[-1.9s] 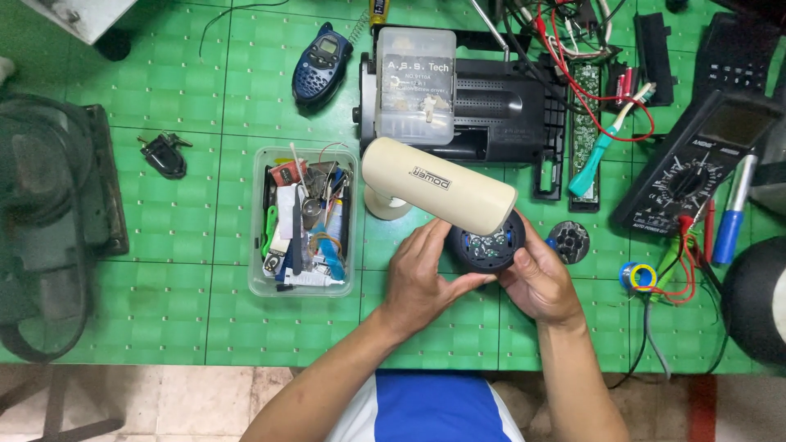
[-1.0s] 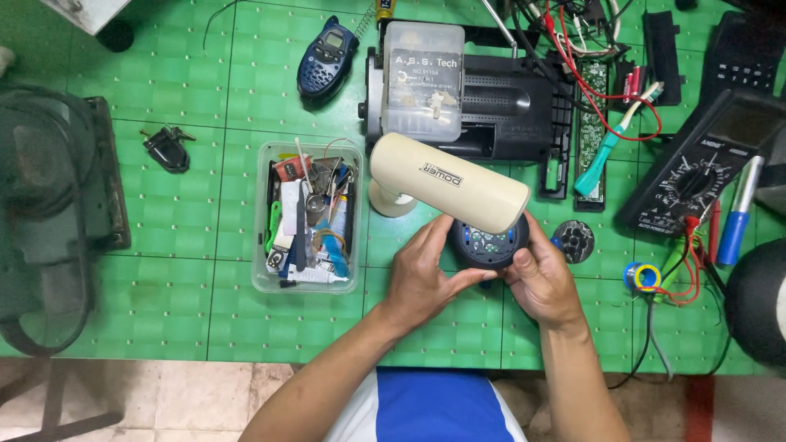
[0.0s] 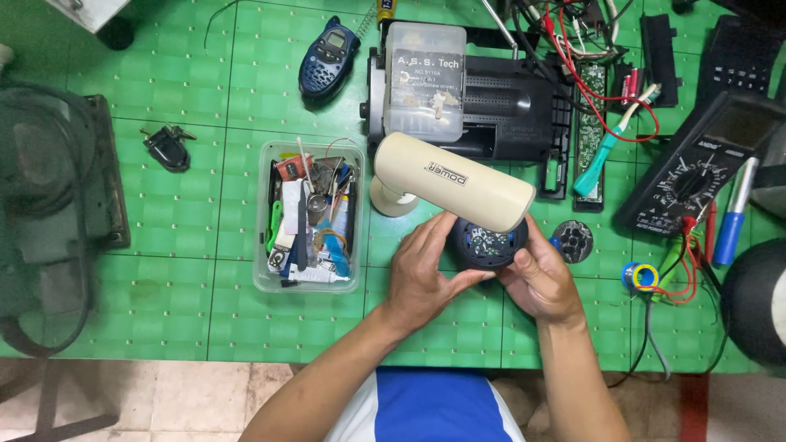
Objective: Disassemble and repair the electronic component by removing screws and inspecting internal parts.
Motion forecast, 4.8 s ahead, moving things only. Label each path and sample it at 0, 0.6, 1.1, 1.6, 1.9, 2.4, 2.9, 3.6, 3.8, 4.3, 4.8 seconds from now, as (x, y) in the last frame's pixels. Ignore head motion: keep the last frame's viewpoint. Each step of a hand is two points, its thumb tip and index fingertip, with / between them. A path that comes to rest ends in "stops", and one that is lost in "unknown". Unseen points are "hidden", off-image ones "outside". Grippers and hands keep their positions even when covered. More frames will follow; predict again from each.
round dark speaker with exposed circuit board: (489, 239) (486, 238) (485, 238) (487, 238) (489, 241) (495, 233) (493, 231) (482, 241) (483, 242) (490, 231) (469, 231)
thin metal screwdriver: hidden hidden hidden hidden hidden hidden (520, 199) (520, 199) (520, 199) (520, 199) (525, 224)
left hand: (490, 271)/(457, 208) (487, 271)/(455, 204) (488, 271)/(456, 202) (489, 271)/(457, 205) (491, 272)/(458, 205) (477, 264)/(464, 206) (469, 234)/(470, 204) (452, 211)/(483, 205) (448, 218)/(481, 210) (490, 259)/(468, 198) (490, 262)/(457, 192)
right hand: (518, 249)/(508, 195) (514, 243)/(507, 194) (518, 247)/(515, 205) (516, 247)/(516, 195) (519, 249)/(515, 196) (492, 265)/(525, 195) (493, 253)/(515, 203) (451, 261)/(508, 208) (454, 266)/(506, 213) (486, 264)/(521, 205) (531, 241)/(544, 228)

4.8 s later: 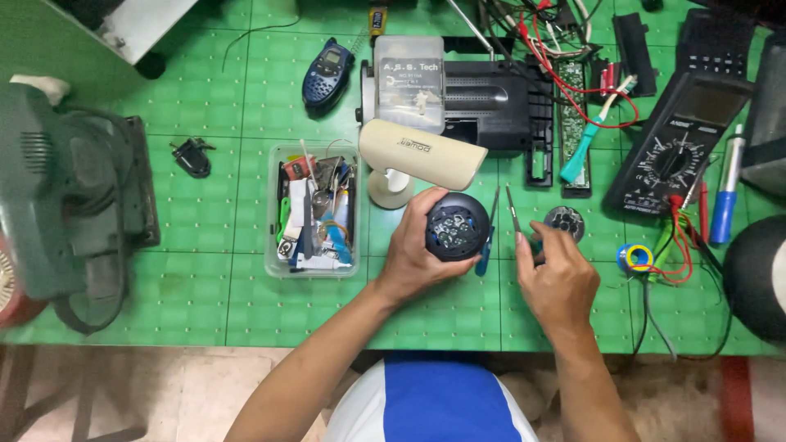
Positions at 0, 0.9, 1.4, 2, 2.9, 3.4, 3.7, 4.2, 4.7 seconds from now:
thin metal screwdriver: (516, 222) (523, 230) (502, 223) (484, 216) (482, 207) (483, 211) (480, 212) stops
right hand: (520, 237)/(531, 224) (537, 236)/(538, 232) (516, 228)/(515, 226) (490, 220)/(515, 232) (497, 196)/(527, 220) (516, 215)/(536, 228) (508, 213)/(534, 224) (498, 211)/(508, 244) (513, 203)/(529, 227)

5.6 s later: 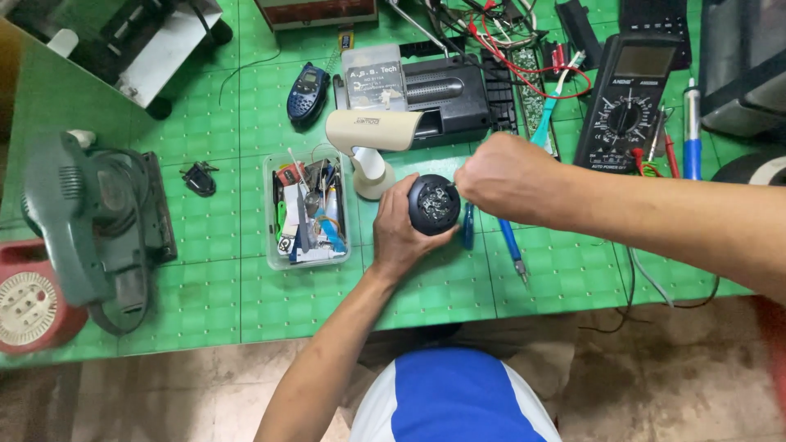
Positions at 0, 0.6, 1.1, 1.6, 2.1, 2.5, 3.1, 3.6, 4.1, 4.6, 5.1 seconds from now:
right hand: (483, 170)/(497, 195) (483, 176)/(487, 189) (465, 196)/(490, 218) (459, 190)/(477, 188) (480, 186)/(482, 193) (466, 190)/(472, 219) (472, 192)/(477, 189) (463, 186)/(470, 189) (457, 189)/(466, 182) (451, 188)/(462, 180) (455, 194)/(471, 177)

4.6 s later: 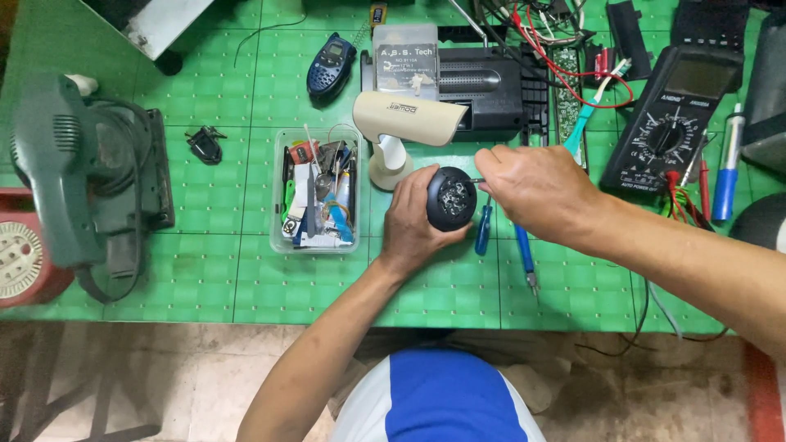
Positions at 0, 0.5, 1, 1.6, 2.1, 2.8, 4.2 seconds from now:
round dark speaker with exposed circuit board: (451, 199) (450, 200) (451, 202) (451, 200) (451, 199) (455, 200) (456, 182)
thin metal screwdriver: (476, 180) (477, 182) (473, 184) (483, 181) (482, 181) (491, 180) (541, 184)
left hand: (471, 219)/(437, 167) (470, 222)/(436, 168) (471, 224)/(438, 169) (471, 222)/(437, 167) (472, 222)/(439, 168) (475, 224)/(441, 170) (459, 192)/(487, 184)
right hand: (483, 182)/(495, 176) (485, 190)/(504, 174) (485, 183)/(510, 175) (494, 187)/(503, 172) (493, 188)/(498, 174) (503, 186)/(502, 165) (544, 192)/(552, 181)

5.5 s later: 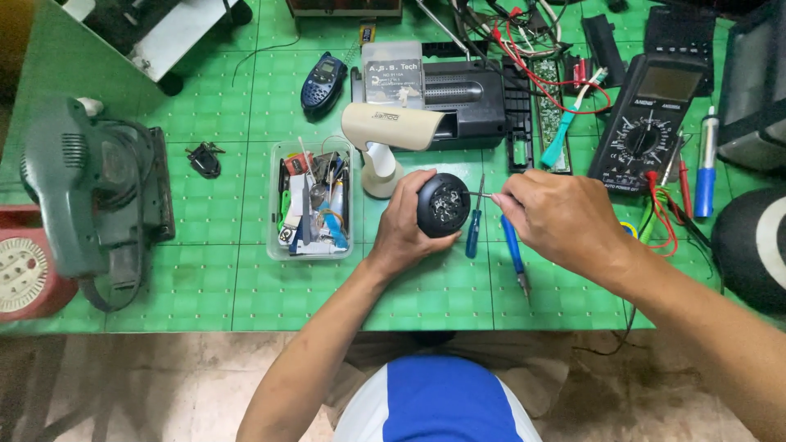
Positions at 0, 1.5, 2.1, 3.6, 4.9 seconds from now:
round dark speaker with exposed circuit board: (442, 205) (442, 212) (441, 212) (415, 230) (436, 204)
thin metal screwdriver: (490, 195) (466, 198) (477, 200) (474, 196) (453, 207)
left hand: (460, 233)/(433, 172) (456, 239)/(435, 179) (455, 241)/(435, 179) (437, 259)/(399, 194) (451, 230)/(431, 170)
right hand: (501, 198)/(514, 200) (481, 200)/(498, 201) (477, 208)/(499, 198) (487, 202)/(475, 190) (464, 210)/(477, 213)

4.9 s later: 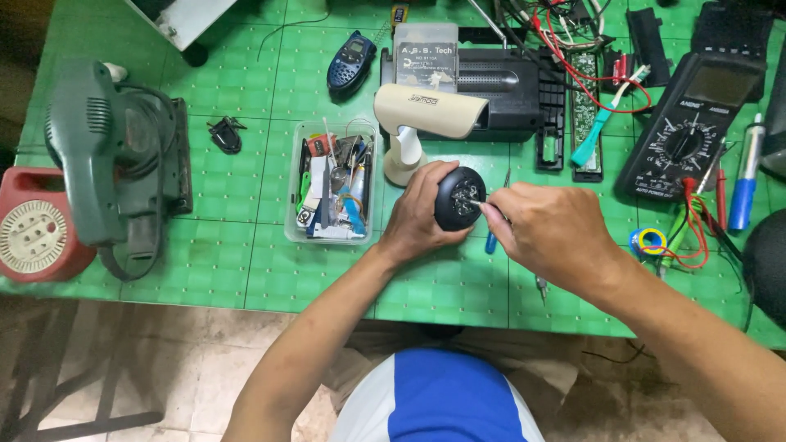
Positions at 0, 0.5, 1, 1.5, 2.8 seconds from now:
right hand: (491, 208)/(503, 213) (479, 209)/(500, 219) (482, 208)/(486, 232) (480, 208)/(497, 226) (482, 205)/(496, 214)

